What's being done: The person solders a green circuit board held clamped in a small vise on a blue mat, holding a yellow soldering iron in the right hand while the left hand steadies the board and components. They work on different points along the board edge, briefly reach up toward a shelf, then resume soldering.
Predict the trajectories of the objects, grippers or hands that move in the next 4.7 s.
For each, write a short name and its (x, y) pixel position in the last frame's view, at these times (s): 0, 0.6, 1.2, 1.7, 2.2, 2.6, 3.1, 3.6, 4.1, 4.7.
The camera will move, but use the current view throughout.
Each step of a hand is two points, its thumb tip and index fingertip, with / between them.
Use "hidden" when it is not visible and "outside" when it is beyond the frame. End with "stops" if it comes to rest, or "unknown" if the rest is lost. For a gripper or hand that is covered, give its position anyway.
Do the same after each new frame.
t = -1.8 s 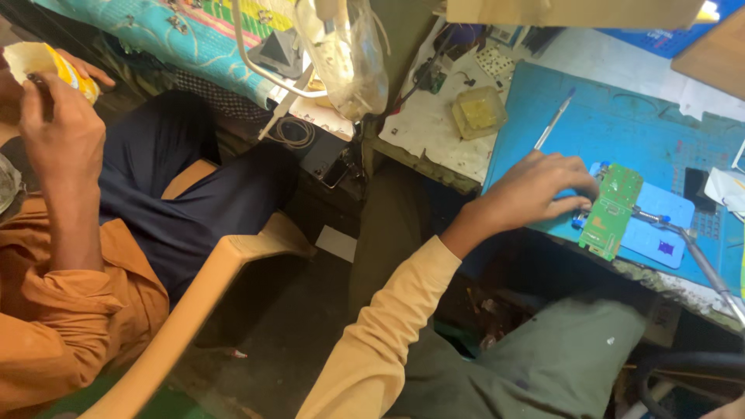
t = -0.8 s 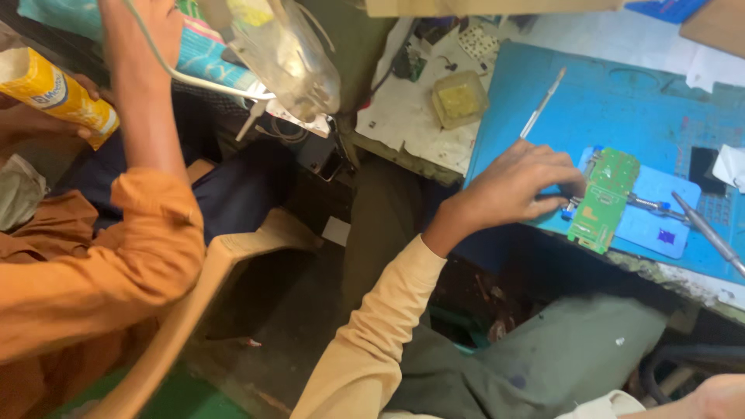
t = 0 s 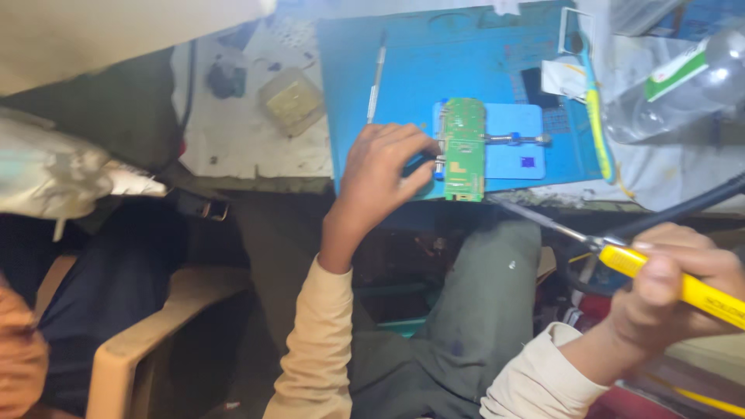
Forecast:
yellow soldering iron: (634, 263) (600, 261) (591, 268) (586, 272) (577, 277) (570, 281) (569, 285) (552, 297) (550, 287) (563, 293)
right hand: (670, 264)/(667, 262) (609, 260)/(614, 248) (600, 266)/(607, 254) (592, 268)/(600, 256) (579, 267)/(590, 258) (572, 267)/(583, 258) (573, 273)/(585, 268) (554, 285)/(569, 282) (552, 283)/(569, 278) (564, 285)/(580, 281)

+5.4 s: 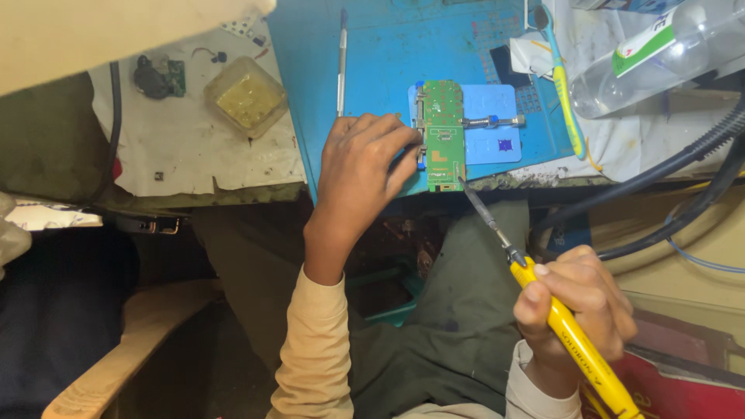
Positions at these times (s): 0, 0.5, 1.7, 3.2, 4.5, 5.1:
yellow soldering iron: (532, 285) (522, 292) (519, 291) (518, 306) (523, 294) (514, 298)
right hand: (534, 278)/(547, 272) (526, 286)/(540, 279) (518, 285)/(536, 280) (514, 303)/(531, 291) (515, 284)/(528, 278) (514, 287)/(525, 281)

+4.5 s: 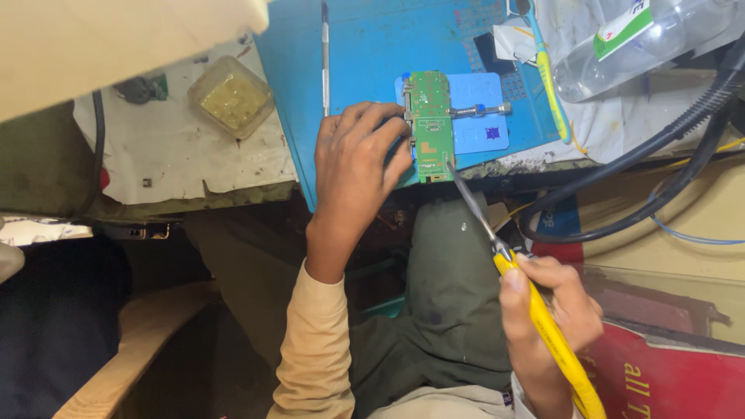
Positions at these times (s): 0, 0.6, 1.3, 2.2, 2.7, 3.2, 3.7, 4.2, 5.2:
yellow soldering iron: (516, 277) (507, 282) (349, 84) (367, 78) (319, 94) (324, 97) (342, 119) (342, 130) (339, 133)
left hand: (411, 147)/(403, 133) (407, 144)/(402, 130) (353, 331)/(329, 305) (337, 304)/(309, 278) (331, 305)/(304, 280) (335, 299)/(310, 275) (330, 301)/(305, 282) (333, 297)/(309, 279) (334, 293)/(309, 276)
right hand: (508, 268)/(521, 261) (507, 271)/(517, 264) (307, 85)/(330, 91) (326, 74)/(337, 83) (281, 89)/(303, 94) (290, 110)/(294, 98) (294, 126)/(305, 116) (300, 132)/(311, 123) (294, 131)/(306, 122)

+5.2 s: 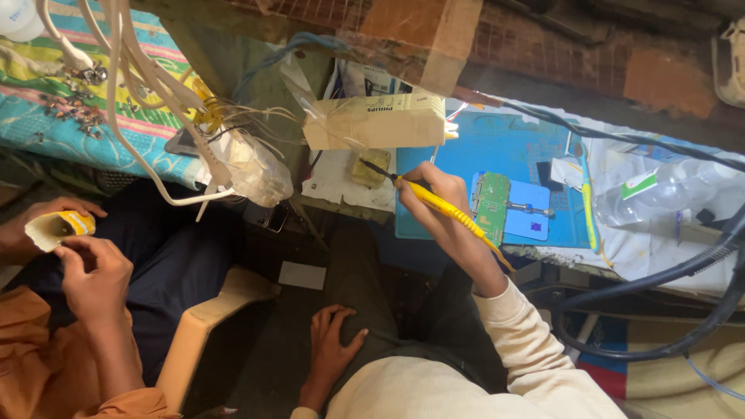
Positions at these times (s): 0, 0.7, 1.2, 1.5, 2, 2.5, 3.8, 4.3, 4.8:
yellow soldering iron: (426, 196) (431, 198) (435, 175) (428, 200) (466, 219) (598, 306) (570, 314) (562, 321) (564, 323)
left hand: (372, 326)/(358, 304) (373, 326)/(358, 303) (373, 326)/(358, 304) (373, 325)/(358, 303) (371, 325)/(357, 304) (364, 332)/(351, 311) (363, 337)/(347, 319) (361, 321)/(349, 315) (363, 313)/(351, 314)
right hand: (399, 186)/(407, 183) (403, 188)/(410, 185) (411, 172)/(414, 177) (408, 191)/(410, 186) (470, 218)/(469, 208) (613, 317)/(607, 302) (560, 299)/(572, 300) (551, 308)/(565, 308) (553, 307)/(568, 307)

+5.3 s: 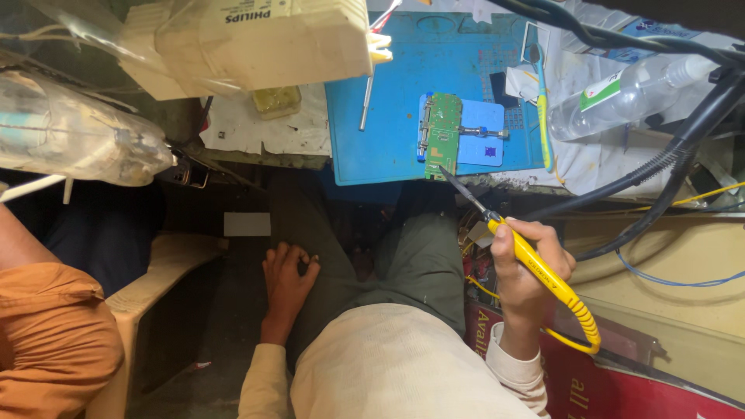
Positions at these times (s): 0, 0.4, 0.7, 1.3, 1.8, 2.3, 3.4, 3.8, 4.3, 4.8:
yellow soldering iron: (509, 236) (502, 238) (492, 239) (500, 240) (506, 242) (509, 240) (490, 192) (479, 211) (484, 236) (486, 231)
left hand: (320, 257)/(308, 260) (319, 256)/(308, 259) (319, 256)/(308, 259) (316, 255)/(305, 260) (316, 255)/(304, 260) (315, 253)/(304, 258) (323, 224)/(307, 236) (342, 203)/(340, 195) (389, 139)/(391, 123) (402, 149)/(411, 134)
right hand: (497, 226)/(510, 223) (491, 227)/(504, 225) (484, 228)/(499, 225) (491, 231)/(504, 227) (494, 232)/(507, 227) (496, 230)/(509, 226) (479, 184)/(488, 178) (467, 206)/(479, 201) (470, 226)/(481, 218) (473, 223)/(482, 217)

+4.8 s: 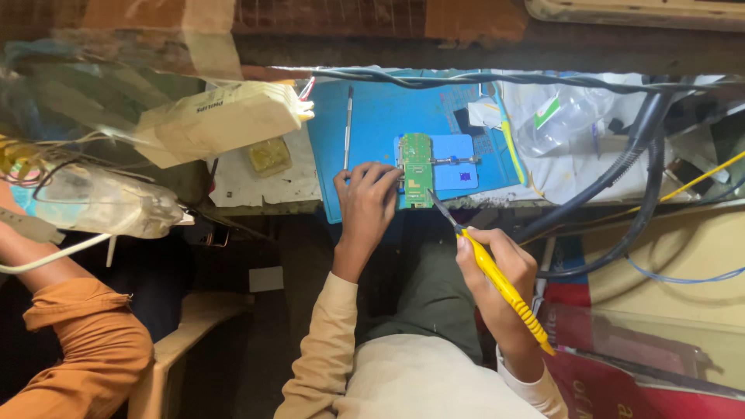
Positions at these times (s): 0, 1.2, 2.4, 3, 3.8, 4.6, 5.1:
yellow soldering iron: (476, 249) (479, 256) (478, 254) (480, 254) (464, 230) stops
right hand: (462, 243)/(470, 237) (466, 245)/(476, 243) (465, 244)/(475, 243) (465, 242)/(476, 242) (449, 217)/(458, 217) stops

